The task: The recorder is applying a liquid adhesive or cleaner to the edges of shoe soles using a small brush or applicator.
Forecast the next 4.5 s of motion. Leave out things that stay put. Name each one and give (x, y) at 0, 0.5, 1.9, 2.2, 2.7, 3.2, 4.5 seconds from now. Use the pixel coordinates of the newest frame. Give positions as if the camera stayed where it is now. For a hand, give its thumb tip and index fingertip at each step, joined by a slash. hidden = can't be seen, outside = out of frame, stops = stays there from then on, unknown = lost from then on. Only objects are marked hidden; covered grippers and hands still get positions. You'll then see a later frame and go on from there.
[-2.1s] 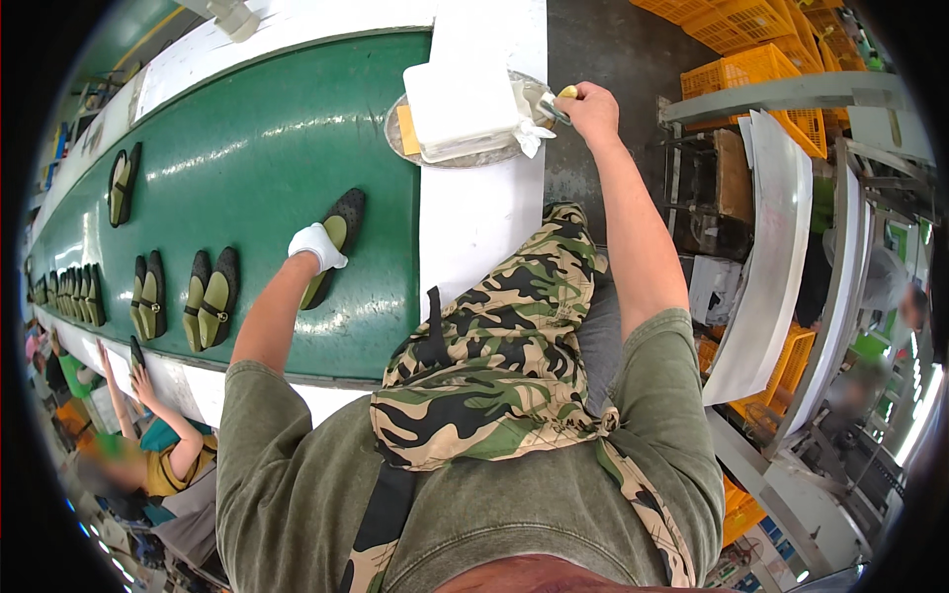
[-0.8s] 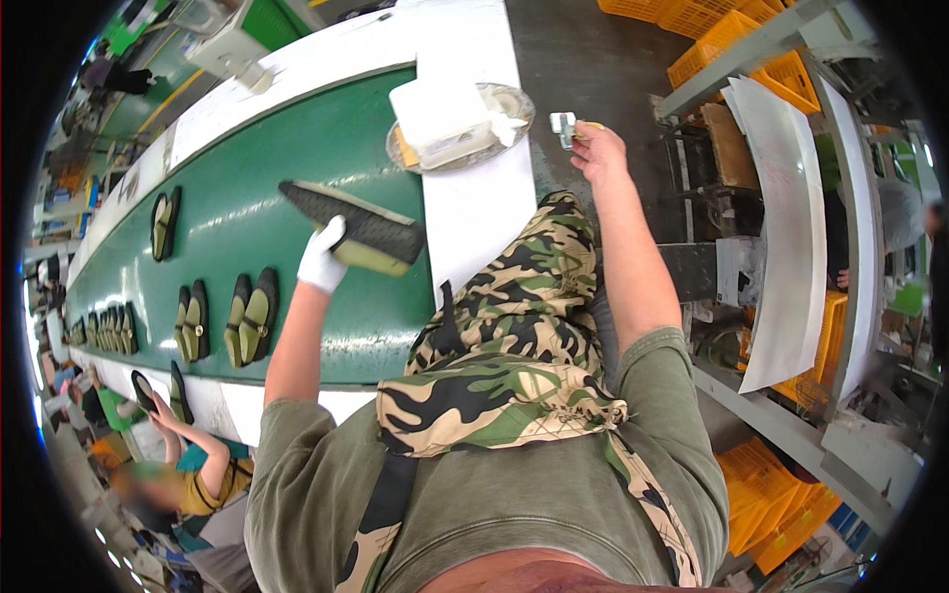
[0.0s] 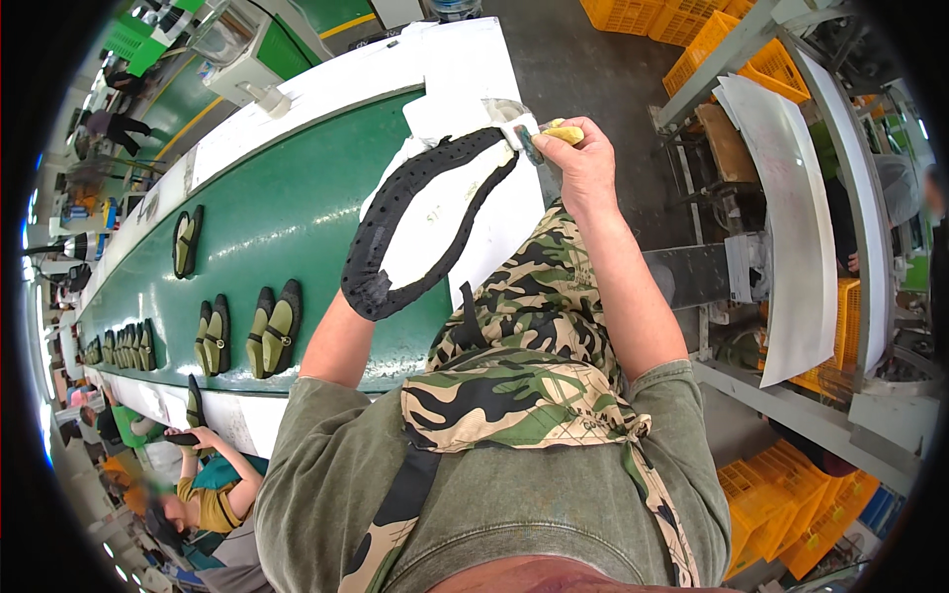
small yellow-handled brush: (543, 136) (516, 152) (538, 144) (588, 204) (672, 243) (649, 233) (651, 226)
green and black shoe: (426, 222) (443, 216) (482, 200) (516, 193) (613, 172) (746, 115) hidden
left hand: (479, 197)/(497, 154) (476, 189)/(489, 145) (471, 209)/(507, 164) (492, 178)/(518, 143) (617, 159)/(627, 125) (753, 78)/(750, 73) (862, 105)/(862, 87)
right hand: (539, 138)/(552, 130) (511, 152)/(533, 142) (533, 151)/(556, 138) (582, 210)/(605, 200) (664, 256)/(684, 245) (648, 235)/(656, 236) (649, 226)/(654, 230)

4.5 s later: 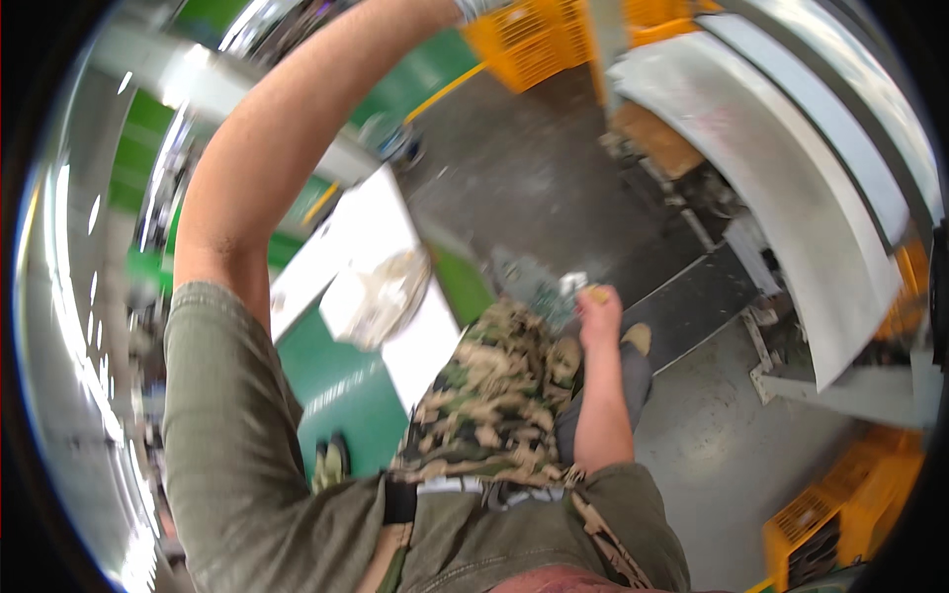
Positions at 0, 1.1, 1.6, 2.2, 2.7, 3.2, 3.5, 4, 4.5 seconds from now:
small yellow-handled brush: (584, 289) (532, 240) (469, 293) (373, 330) (369, 345) (314, 366) (289, 327) (311, 335) (359, 386)
green and black shoe: hidden (357, 452) (368, 443) (315, 405) (317, 412) (318, 394) (292, 402) (294, 411) (332, 379)
left hand: outside (367, 465)/(356, 462) (371, 440)/(375, 438) (362, 404)/(332, 372) (359, 409)/(338, 376) (379, 397)/(359, 356) (352, 422)/(359, 362) (319, 385)/(348, 347) (325, 358)/(347, 331)
right hand: (581, 292)/(590, 291) (539, 237)/(537, 232) (467, 290)/(476, 285) (368, 333)/(372, 323) (362, 343)/(370, 335) (307, 362)/(313, 352) (284, 329)/(291, 315) (309, 337)/(314, 325) (358, 393)/(369, 375)

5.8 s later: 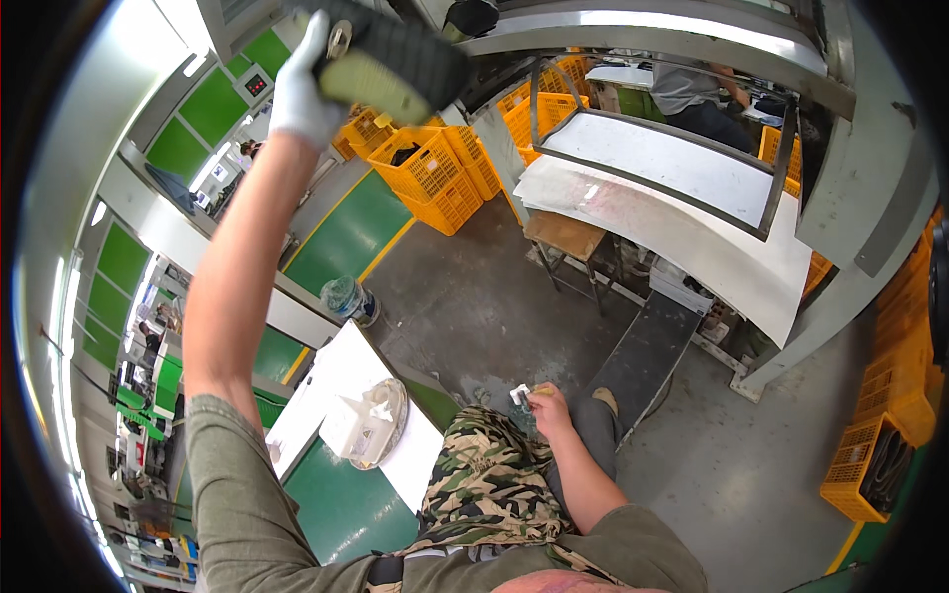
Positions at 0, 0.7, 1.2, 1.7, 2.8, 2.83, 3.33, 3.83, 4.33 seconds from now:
small yellow-handled brush: (526, 397) (522, 389) (531, 387) (532, 382) (515, 357) (508, 357) (382, 435) (390, 429) (358, 441)
green and black shoe: hidden hidden hidden hidden (383, 577) (384, 577) (351, 508) (344, 490) (344, 486)
left hand: (328, 22)/(353, 21) outside (608, 7)/outside (461, 78)/(431, 47) (390, 591)/(375, 590) outside/(378, 592) (347, 516)/(346, 503) (373, 484)/(355, 460) (365, 477)/(337, 456)
right hand: (531, 394)/(538, 389) (528, 390)/(536, 385) (531, 388)/(539, 382) (536, 383)/(542, 378) (521, 350)/(523, 349) (511, 349)/(513, 348) (378, 436)/(382, 430) (383, 427)/(390, 422) (353, 439)/(360, 434)

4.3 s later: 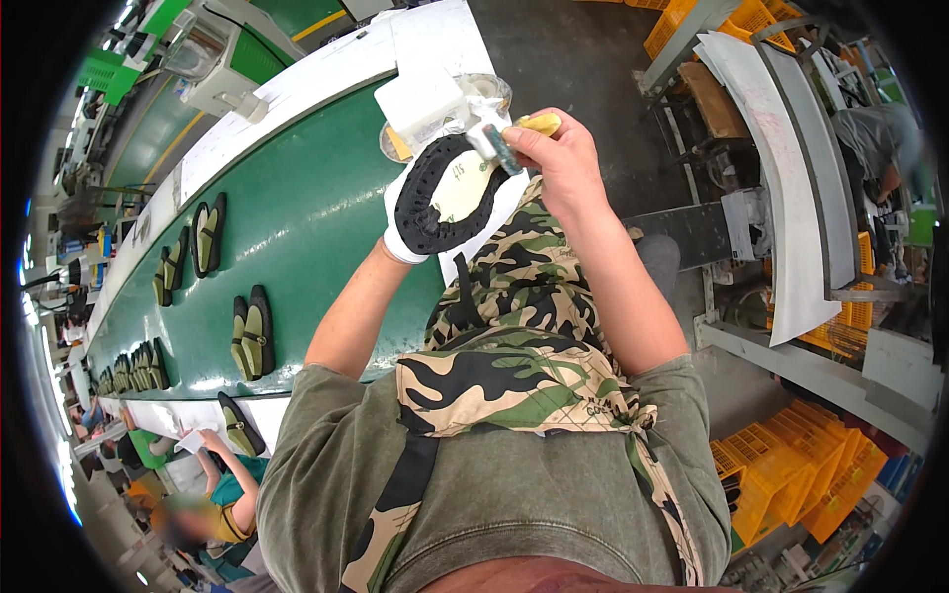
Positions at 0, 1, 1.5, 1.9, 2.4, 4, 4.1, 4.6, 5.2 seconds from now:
small yellow-handled brush: (512, 136) (532, 61) (538, 104) (554, 195) (585, 228) (646, 184) stops
green and black shoe: (449, 193) (487, 180) (489, 190) (502, 189) (516, 172) (800, 100) (802, 99) (796, 104) (792, 87)
left hand: (488, 191)/(476, 142) (484, 228)/(499, 146) (474, 201)/(503, 159) (482, 194)/(513, 159) (497, 164)/(523, 135) (809, 86)/(800, 78) (813, 86)/(803, 78) (804, 76)/(805, 76) (479, 163)/(473, 139)
right hand: (509, 131)/(518, 129) (525, 60)/(549, 60) (531, 106)/(554, 101) (549, 198)/(568, 190) (583, 233)/(602, 225) (646, 183)/(652, 189) (646, 183)/(651, 189) (644, 179)/(648, 184) (650, 179)/(648, 181)

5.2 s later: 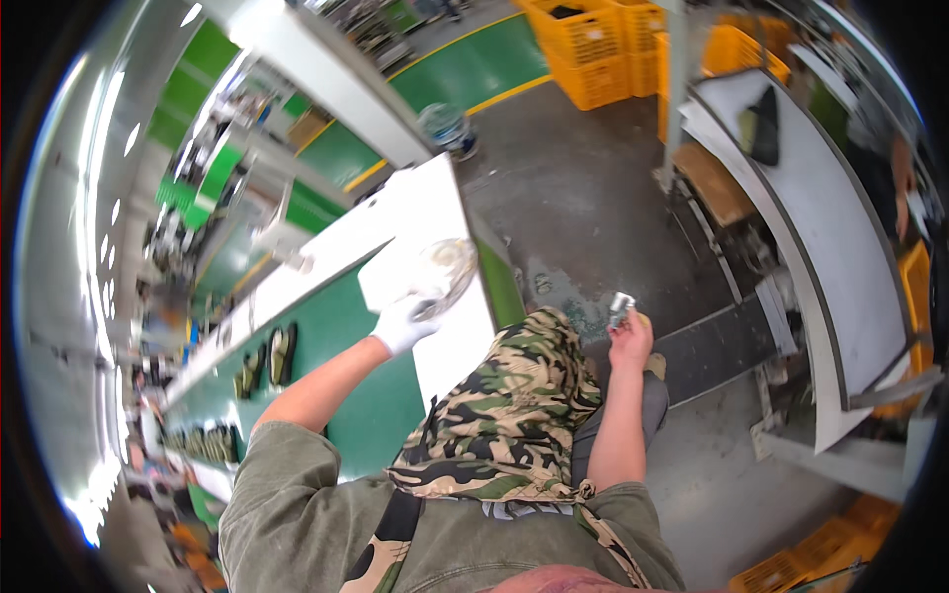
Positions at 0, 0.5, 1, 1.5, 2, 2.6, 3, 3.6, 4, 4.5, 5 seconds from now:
small yellow-handled brush: (624, 310) (616, 299) (485, 244) (472, 244) (473, 248) (505, 248) (498, 254) (406, 287) (393, 293) (338, 320) (317, 278)
green and black shoe: (292, 432) (292, 432) (301, 421) (317, 420) (344, 409) (344, 391) (334, 356) (320, 364) (314, 370) (343, 349) (350, 350)
left hand: (437, 330)/(435, 308) (348, 445)/(330, 434) (334, 444)/(315, 434) (345, 449)/(333, 450) (384, 444)/(367, 429) (370, 403)/(374, 404) (346, 352)/(362, 344) (373, 368)/(347, 336) (361, 373)/(337, 338) (379, 354)/(356, 316) (359, 383)/(377, 337)
right hand: (632, 308)/(632, 310) (628, 296)/(624, 295) (484, 245)/(493, 238) (475, 242)/(475, 239) (478, 248)/(475, 246) (503, 248)/(511, 243) (500, 250)/(507, 246) (401, 286)/(410, 277) (388, 291)/(396, 282) (331, 319)/(341, 306) (312, 280)/(320, 269)

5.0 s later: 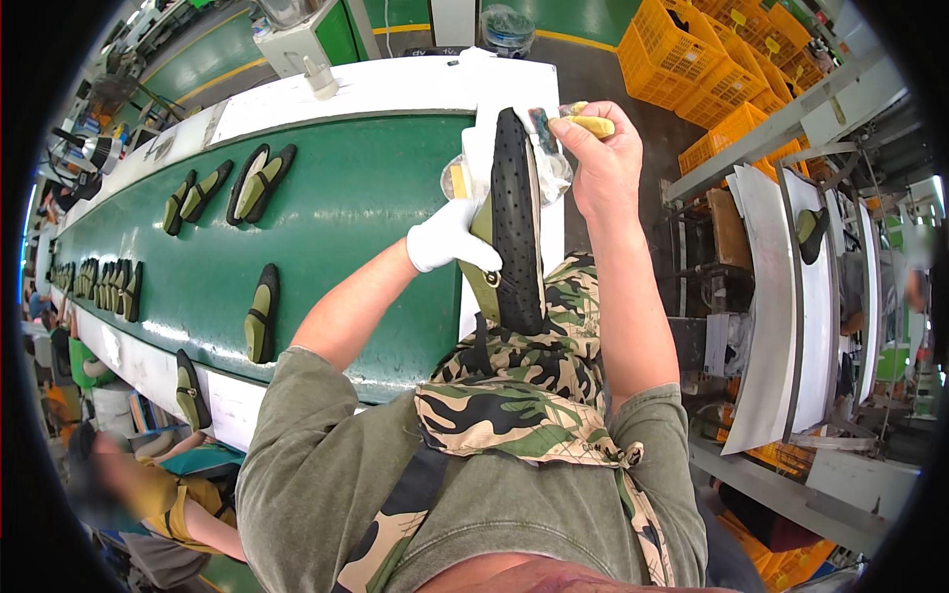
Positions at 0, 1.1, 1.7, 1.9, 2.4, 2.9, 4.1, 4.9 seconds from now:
small yellow-handled brush: (566, 126) (648, 297) (660, 295) (668, 292) (663, 290) (659, 305) (574, 218) (534, 204)
green and black shoe: (510, 222) (600, 229) (840, 254) (846, 299) (849, 309) (840, 292) stops
green and black shoe: (262, 313) hidden hidden hidden hidden hidden (361, 247) (462, 238)
left hand: (500, 267)/(519, 218) (568, 188)/(580, 178) (859, 221)/(848, 216) (870, 276)/(862, 276) (835, 301)/(839, 286) (331, 276)/(309, 254) (349, 250)/(367, 236) (490, 274)/(482, 217)
right hand: (557, 124)/(579, 120) (645, 306)/(660, 296) (663, 295)/(666, 297) (669, 292)/(671, 295) (664, 294)/(668, 293) (669, 307)/(665, 305) (572, 215)/(579, 213) (532, 194)/(537, 190)

